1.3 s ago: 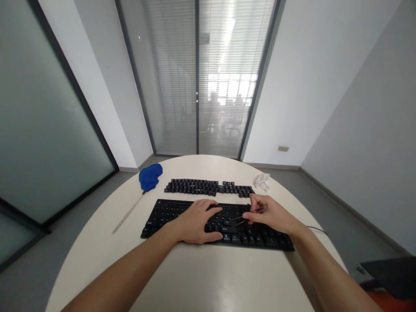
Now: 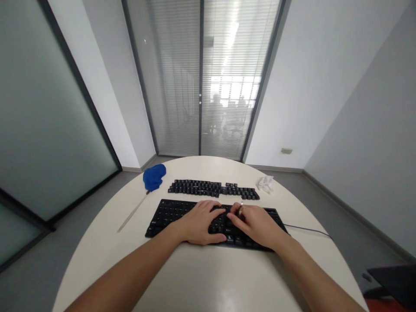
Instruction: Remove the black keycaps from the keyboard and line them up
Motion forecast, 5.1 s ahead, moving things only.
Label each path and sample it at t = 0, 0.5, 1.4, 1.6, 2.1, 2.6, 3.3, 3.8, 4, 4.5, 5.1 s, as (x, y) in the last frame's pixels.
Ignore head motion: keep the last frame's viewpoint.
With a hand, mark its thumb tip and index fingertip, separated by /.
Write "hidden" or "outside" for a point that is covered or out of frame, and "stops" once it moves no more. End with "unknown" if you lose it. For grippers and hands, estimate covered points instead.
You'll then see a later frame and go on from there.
wire keycap puller: (240, 211) (242, 209) (244, 211) (245, 210) (247, 209) (243, 207) (244, 207) (240, 206) (243, 208) (243, 208) (260, 199)
long black keycap: (234, 224) (234, 224) (234, 224) (234, 224) (234, 224) (232, 217) (225, 204) (225, 206) (226, 205) (227, 209) (226, 192)
left hand: (225, 241)/(228, 212) (225, 241)/(228, 212) (225, 241)/(230, 212) (225, 241)/(230, 212) (225, 233)/(228, 212) (232, 219)/(234, 216) (224, 201)/(220, 203) (223, 206)/(223, 202) (224, 208)/(225, 203) (225, 210)/(227, 208) (226, 194)/(228, 190)
right hand: (228, 214)/(233, 219) (232, 208)/(235, 219) (236, 207)/(234, 221) (237, 206)/(234, 220) (242, 198)/(236, 215) (240, 196)/(230, 211) (238, 196)/(235, 213) (231, 207)/(229, 213) (232, 209)/(229, 209) (231, 212)/(228, 210) (257, 189)/(250, 198)

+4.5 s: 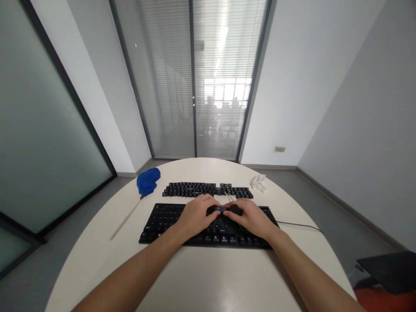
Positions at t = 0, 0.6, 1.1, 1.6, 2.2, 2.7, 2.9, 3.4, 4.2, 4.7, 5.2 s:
black keyboard: (213, 225) (213, 225) (213, 225) (213, 225) (213, 225) (213, 225) (234, 229) (252, 230) (256, 231) stops
wire keycap puller: (235, 207) (252, 198) (253, 198) (253, 198) (262, 191) (244, 201) (231, 222) (228, 214) (196, 213) (202, 222) (197, 224)
long black keycap: (220, 209) (219, 192) (220, 198) (219, 197) stops
left hand: (218, 211)/(221, 208) (220, 194)/(222, 190) (219, 199)/(220, 197) (217, 198)/(219, 194) (207, 218)/(207, 211) (182, 207)/(183, 211) (186, 211)/(193, 211) (180, 252)/(191, 216) (169, 224)/(188, 216) stops
right hand: (224, 212)/(222, 210) (249, 188)/(243, 197) (250, 187)/(243, 197) (250, 187)/(244, 197) (260, 182)/(255, 190) (234, 196)/(236, 199) (216, 218)/(209, 218) (220, 214)/(213, 217) (182, 215)/(190, 224) (185, 227)/(195, 233) (177, 235)/(184, 239)

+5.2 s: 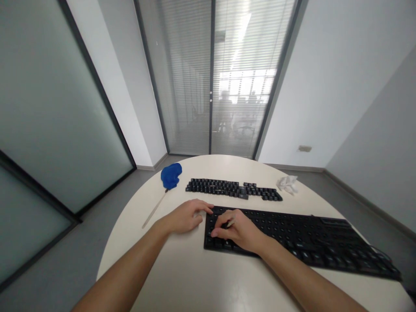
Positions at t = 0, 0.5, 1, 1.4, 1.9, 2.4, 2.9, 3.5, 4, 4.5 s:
wire keycap puller: (228, 224) (220, 215) (227, 220) (232, 212) (231, 211) (235, 205) (238, 205) (247, 210) (243, 215) (237, 217)
wide black keycap: hidden hidden hidden (214, 222) (211, 215) (207, 203) (189, 196) stops
left hand: (198, 219)/(213, 214) (201, 220)/(213, 216) (212, 238)/(212, 235) (210, 220)/(213, 217) (211, 218)/(212, 215) (202, 206)/(203, 204) (186, 197)/(186, 195) (185, 194)/(185, 192) (188, 194)/(187, 190) (212, 216)/(218, 210)
right hand: (209, 233)/(214, 237) (207, 221)/(217, 230) (214, 222)/(220, 234) (221, 207)/(224, 220) (220, 207)/(223, 218) (227, 199)/(228, 210) (230, 198)/(230, 205) (238, 211)/(238, 214) (234, 219)/(233, 222) (229, 225)/(229, 225)

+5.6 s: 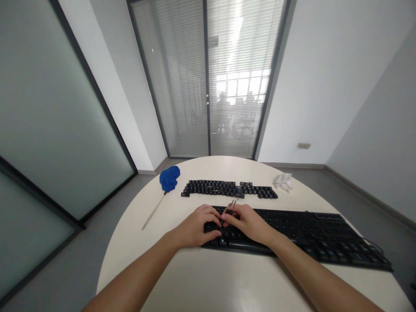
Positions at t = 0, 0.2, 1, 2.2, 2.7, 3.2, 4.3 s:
left hand: (221, 235)/(223, 229) (222, 234)/(222, 229) (222, 234)/(224, 229) (193, 197)/(197, 193) (192, 196)/(194, 191) (190, 196)/(194, 191) (221, 242)/(230, 222)

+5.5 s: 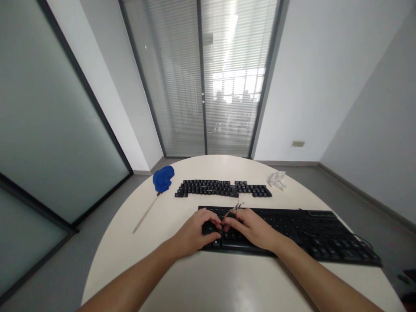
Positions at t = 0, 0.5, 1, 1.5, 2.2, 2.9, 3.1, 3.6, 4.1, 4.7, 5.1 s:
small black keycap: hidden hidden hidden hidden (219, 223) (187, 194) (188, 195) stops
left hand: (220, 236)/(221, 227) (217, 228)/(218, 222) (216, 228)/(216, 220) (217, 226)/(217, 220) (219, 228)/(223, 226) (189, 196)/(191, 192) (189, 196)/(193, 193) (190, 198)/(193, 196) (189, 197)/(192, 194) (191, 195)/(193, 191) (217, 239)/(224, 219)
right hand: (224, 219)/(224, 230) (226, 215)/(220, 222) (225, 217)/(214, 216) (226, 214)/(218, 217) (225, 216)/(218, 218) (226, 211)/(225, 221) (226, 212)/(225, 221) (226, 212)/(225, 222) (226, 212)/(225, 222) (228, 210)/(226, 216) (226, 219)/(226, 224)

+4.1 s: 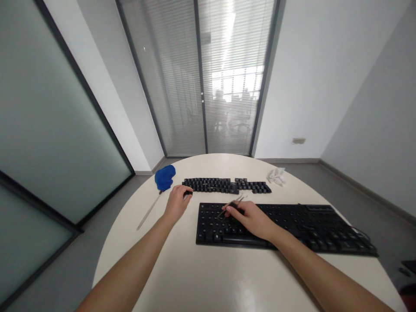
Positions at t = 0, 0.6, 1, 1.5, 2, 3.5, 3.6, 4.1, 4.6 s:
left hand: (190, 195)/(193, 191) (193, 193)/(194, 189) (218, 233)/(224, 214) (218, 235)/(226, 218) (218, 236)/(225, 218) (220, 224)/(223, 217) (220, 224)/(225, 219) stops
right hand: (226, 207)/(226, 217) (228, 205)/(226, 211) (226, 214)/(227, 219) (227, 218)/(226, 221) (227, 213)/(228, 219) (227, 209)/(220, 209) (227, 209)/(220, 209) (226, 213)/(219, 212) (226, 212)/(218, 211)

